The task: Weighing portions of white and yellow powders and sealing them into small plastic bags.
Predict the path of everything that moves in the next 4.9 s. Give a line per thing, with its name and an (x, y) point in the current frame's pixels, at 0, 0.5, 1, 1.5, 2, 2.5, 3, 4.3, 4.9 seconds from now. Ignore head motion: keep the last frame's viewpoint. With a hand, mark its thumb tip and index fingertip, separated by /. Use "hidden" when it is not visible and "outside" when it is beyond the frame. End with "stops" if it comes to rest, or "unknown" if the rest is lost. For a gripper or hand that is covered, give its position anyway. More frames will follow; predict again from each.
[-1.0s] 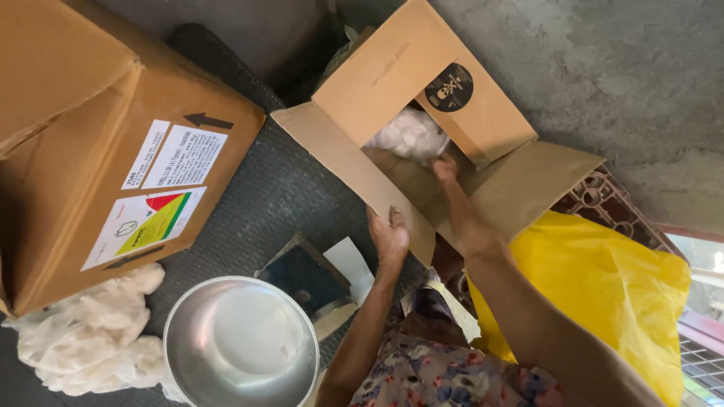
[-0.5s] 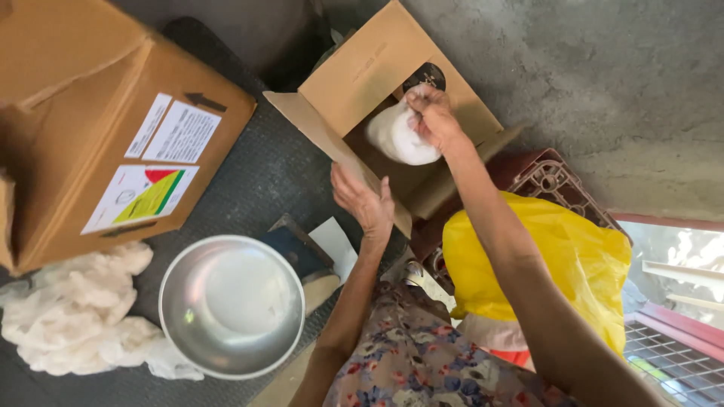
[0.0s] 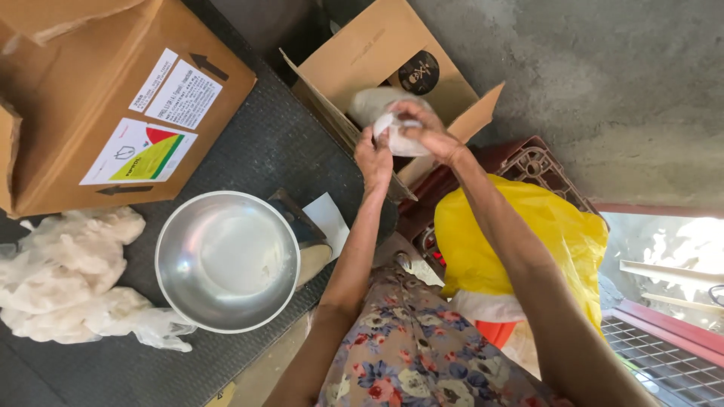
bunch of white plastic bags: (398, 130) (397, 140) (397, 141) (400, 111) (428, 142) (406, 212) (171, 296) (161, 254) (161, 254)
single white plastic bag: hidden hidden hidden hidden hidden hidden outside (220, 364) (349, 375)
left hand: (385, 130)/(380, 125) (380, 134)/(375, 131) (381, 140)/(377, 136) (375, 152)/(367, 139) (377, 174)/(387, 142) (401, 354)/(352, 288) (151, 397)/(128, 388) (153, 364)/(131, 352) (319, 368)/(321, 361)
right hand: (402, 126)/(396, 109) (386, 149)/(401, 119) (396, 159)/(402, 146) (416, 122)/(409, 108) (443, 152)/(433, 133) (388, 314)/(378, 293) outside/(214, 406) (225, 358)/(226, 355) (389, 372)/(367, 369)

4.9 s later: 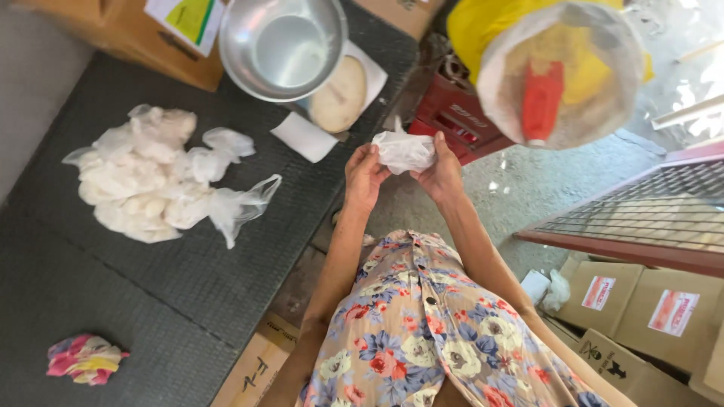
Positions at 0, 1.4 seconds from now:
single white plastic bag: (404, 151) (512, 158)
left hand: (374, 149)/(375, 147) (471, 131)/(479, 134)
right hand: (441, 133)/(420, 139) (561, 159)/(552, 152)

